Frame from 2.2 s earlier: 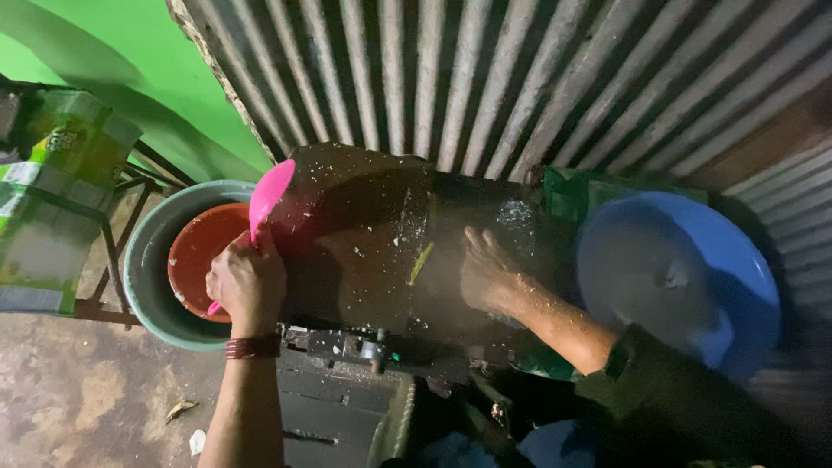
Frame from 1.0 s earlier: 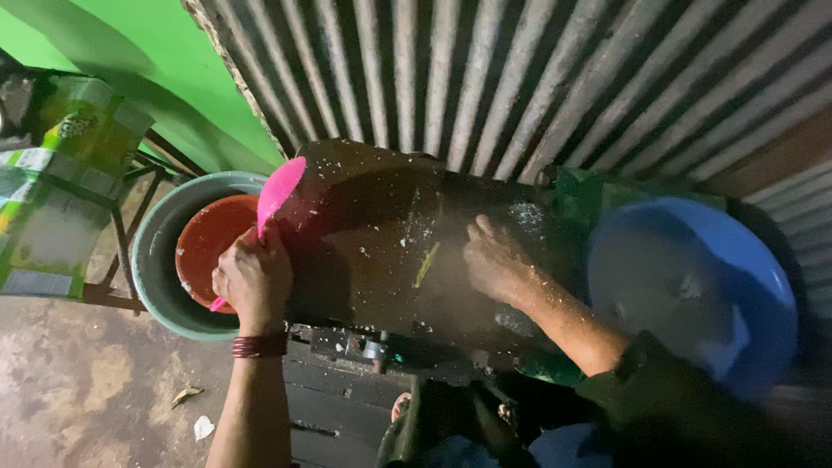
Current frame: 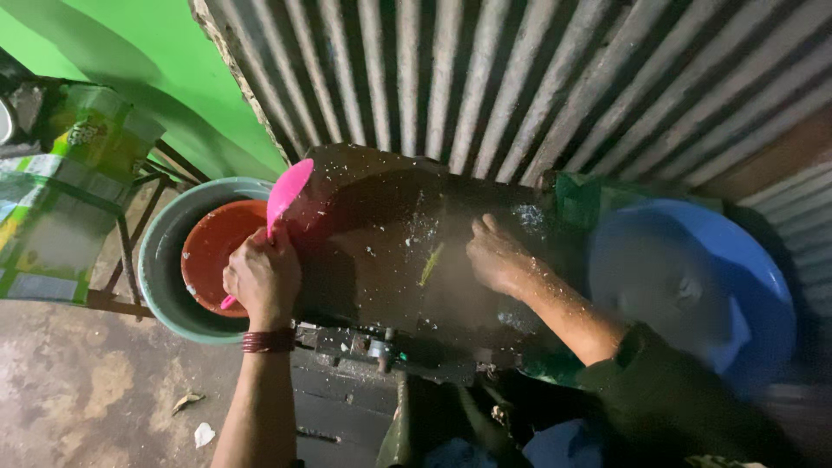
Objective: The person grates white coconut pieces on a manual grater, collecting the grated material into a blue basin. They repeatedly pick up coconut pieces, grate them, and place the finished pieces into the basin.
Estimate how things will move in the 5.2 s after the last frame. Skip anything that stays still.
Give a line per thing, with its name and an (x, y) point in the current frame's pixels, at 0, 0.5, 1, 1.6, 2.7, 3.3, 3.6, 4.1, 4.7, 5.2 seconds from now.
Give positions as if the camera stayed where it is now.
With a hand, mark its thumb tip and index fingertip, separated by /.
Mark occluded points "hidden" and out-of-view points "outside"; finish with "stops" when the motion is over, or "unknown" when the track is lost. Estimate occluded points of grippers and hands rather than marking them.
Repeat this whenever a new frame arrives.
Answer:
right hand: (487, 261)/(479, 252) (475, 263)/(473, 244) (476, 272)/(477, 270) (475, 277)/(476, 279) (480, 285)/(478, 287) (478, 294)/(477, 295) (474, 296)/(471, 290) (476, 261)/(481, 256) (481, 288)/(483, 289) (476, 283)/(478, 279)

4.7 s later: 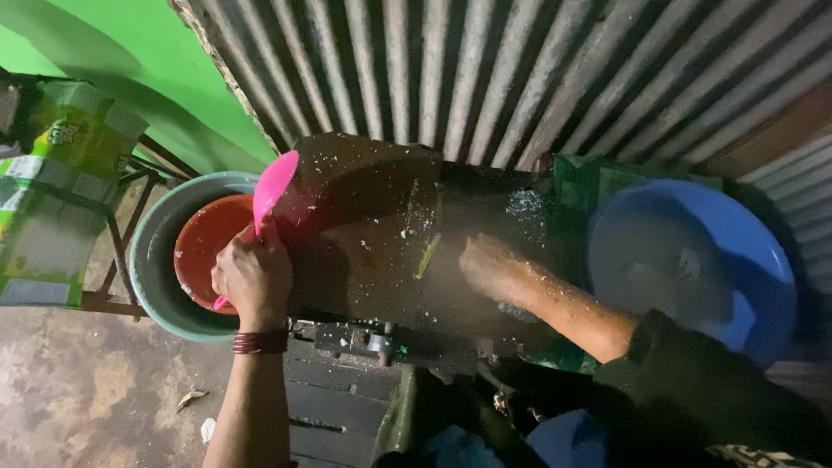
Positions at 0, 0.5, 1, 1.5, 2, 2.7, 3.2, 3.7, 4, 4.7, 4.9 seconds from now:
pink plastic scoop: (269, 191) (270, 189) (270, 188) (267, 188) (270, 189) (271, 190) (271, 188) (269, 190) (269, 192) (226, 205) (225, 206)
white coconut piece: (688, 264) (688, 264) (688, 264) (688, 264) (688, 264) (688, 264) (688, 264) (688, 264) (688, 264) (667, 247) (662, 243)
left hand: (267, 217)/(264, 228) (266, 215)/(265, 233) (267, 217)/(265, 232) (264, 214)/(262, 231) (268, 218)/(265, 236) (268, 219)/(266, 236) (269, 216)/(266, 232) (268, 218)/(268, 238) (267, 217)/(267, 230) (215, 246)/(209, 248) (219, 234)/(211, 239)
right hand: (479, 272)/(481, 274) (473, 268)/(475, 264) (456, 258)/(457, 268) (473, 265)/(468, 266) (465, 262)/(464, 268) (467, 265)/(465, 269) (461, 266)/(460, 266) (465, 271)/(462, 273) (455, 269)/(454, 270) (675, 250)/(668, 244) (653, 269)/(650, 260)

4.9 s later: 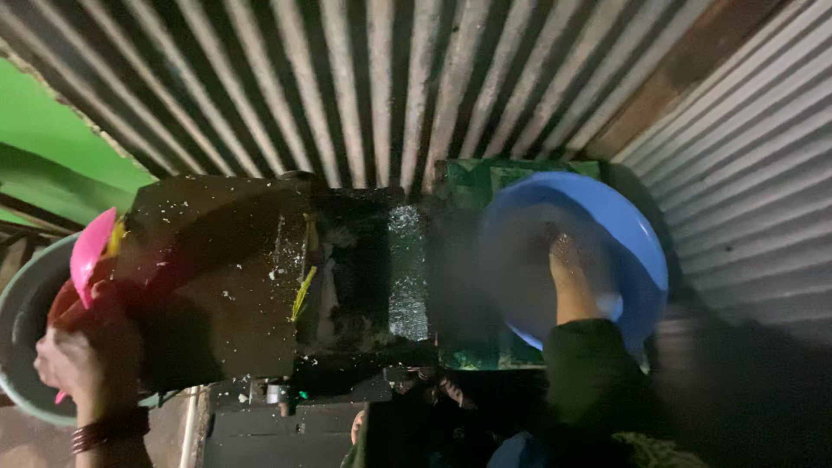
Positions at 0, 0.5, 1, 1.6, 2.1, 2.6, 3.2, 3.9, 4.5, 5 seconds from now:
pink plastic scoop: (90, 256) (116, 240) (135, 227) (142, 227) (138, 232) (139, 234) stops
white coconut piece: (550, 222) (542, 216) (405, 225) hidden hidden hidden hidden hidden hidden hidden
left hand: (85, 289)/(79, 295) (115, 267)/(111, 282) (134, 252)/(140, 273) (140, 255)/(145, 272) (138, 262)/(140, 278) (140, 265)/(142, 284) (132, 266)/(135, 276) (135, 267)/(138, 280) stops
right hand: (556, 247)/(553, 239) (544, 239)/(550, 212) (428, 260)/(421, 199) (373, 251)/(371, 230) (388, 295)/(390, 277) (390, 289)/(386, 258) (390, 306)/(403, 301) (387, 312)/(398, 315) (385, 296)/(396, 286) (386, 292)/(390, 296)

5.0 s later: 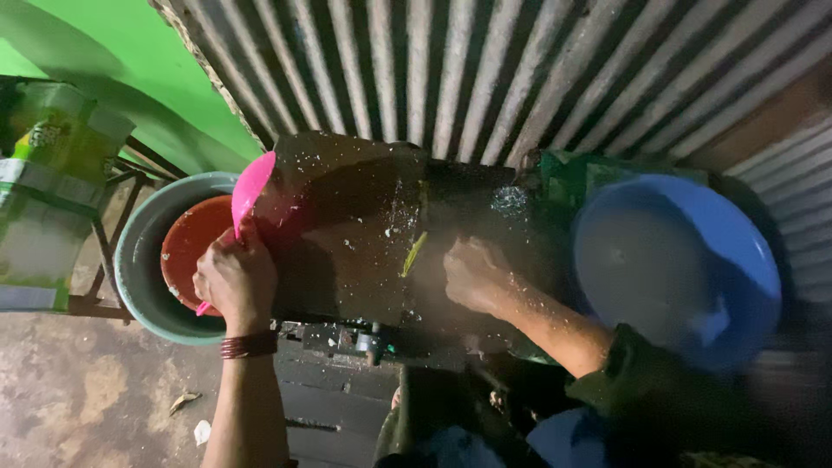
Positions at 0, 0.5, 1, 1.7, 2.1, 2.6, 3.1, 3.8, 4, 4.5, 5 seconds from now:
pink plastic scoop: (248, 192) (250, 193) (250, 190) (256, 192) (253, 189) (254, 192) (253, 192) (220, 198) (219, 198) (240, 188) (251, 184)
white coconut piece: hidden hidden hidden hidden hidden hidden hidden hidden hidden (611, 254) (490, 221)
left hand: (246, 218)/(247, 234) (251, 221)/(248, 232) (249, 217)/(248, 231) (254, 221)/(253, 235) (251, 216)/(251, 232) (255, 223)/(252, 238) (252, 221)/(248, 233) (223, 229)/(221, 243) (221, 229)/(221, 244) (238, 215)/(233, 231) (247, 212)/(246, 227)
right hand: (463, 279)/(466, 283) (479, 293)/(483, 290) (463, 275)/(462, 282) (463, 278)/(465, 281) (458, 273)/(458, 277) (453, 284)/(460, 288) (441, 283)/(442, 283) (642, 308)/(642, 294) (609, 276)/(612, 260) (613, 267)/(615, 253) (518, 222)/(496, 201)

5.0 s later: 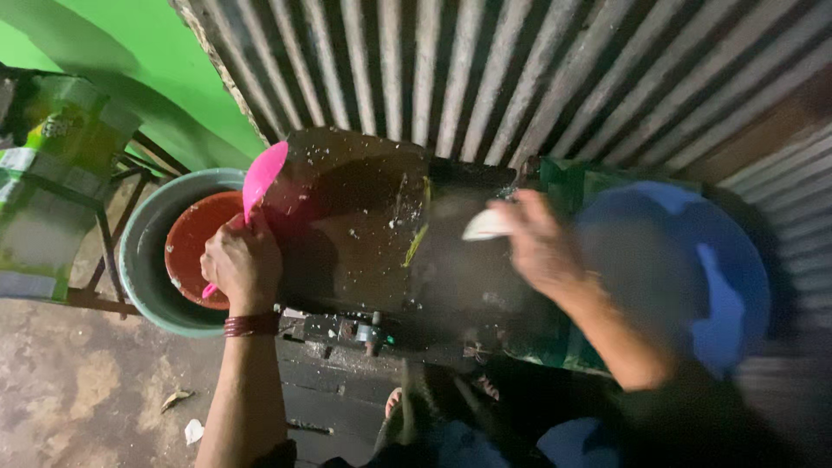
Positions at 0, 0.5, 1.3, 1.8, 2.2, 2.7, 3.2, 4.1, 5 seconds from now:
right hand: (518, 227)/(497, 206) (466, 253)/(459, 225) (457, 272)/(461, 268) (475, 274)/(475, 256) (461, 298)/(466, 306) (473, 296)/(478, 304) (465, 284)/(473, 289) (455, 287)/(461, 288) (455, 289)/(462, 294)

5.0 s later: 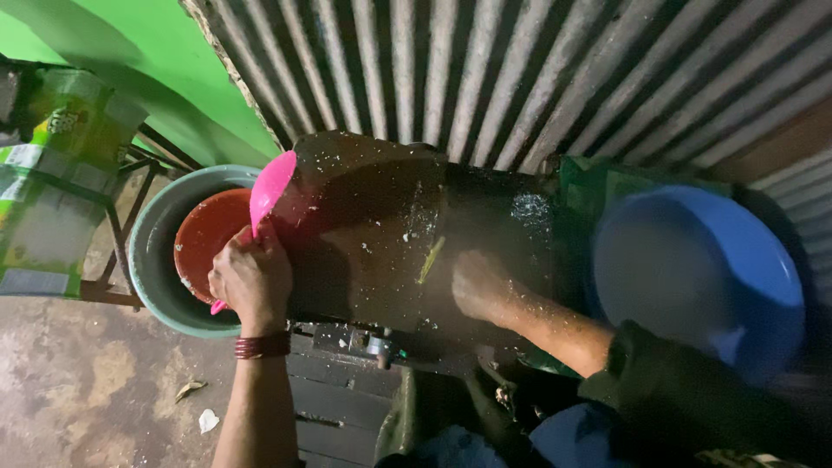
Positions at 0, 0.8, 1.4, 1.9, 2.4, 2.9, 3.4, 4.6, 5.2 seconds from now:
pink plastic scoop: (268, 191) (270, 190) (276, 188) (272, 188) (275, 187) (245, 199) (233, 199) (268, 179) (265, 186)
left hand: (265, 221)/(262, 234) (268, 221)/(264, 232) (270, 220)/(268, 233) (269, 220)/(264, 230) (269, 222)/(266, 234) (243, 235)/(244, 245) (232, 231)/(231, 248) (262, 211)/(260, 224) (261, 217)/(259, 232)
right hand: (467, 288)/(474, 293) (478, 289)/(481, 296) (464, 285)/(466, 289) (468, 286)/(470, 290) (462, 284)/(467, 288) (669, 294)/(668, 293) (594, 297)/(591, 288) (496, 248)/(485, 243) (467, 248)/(472, 248)

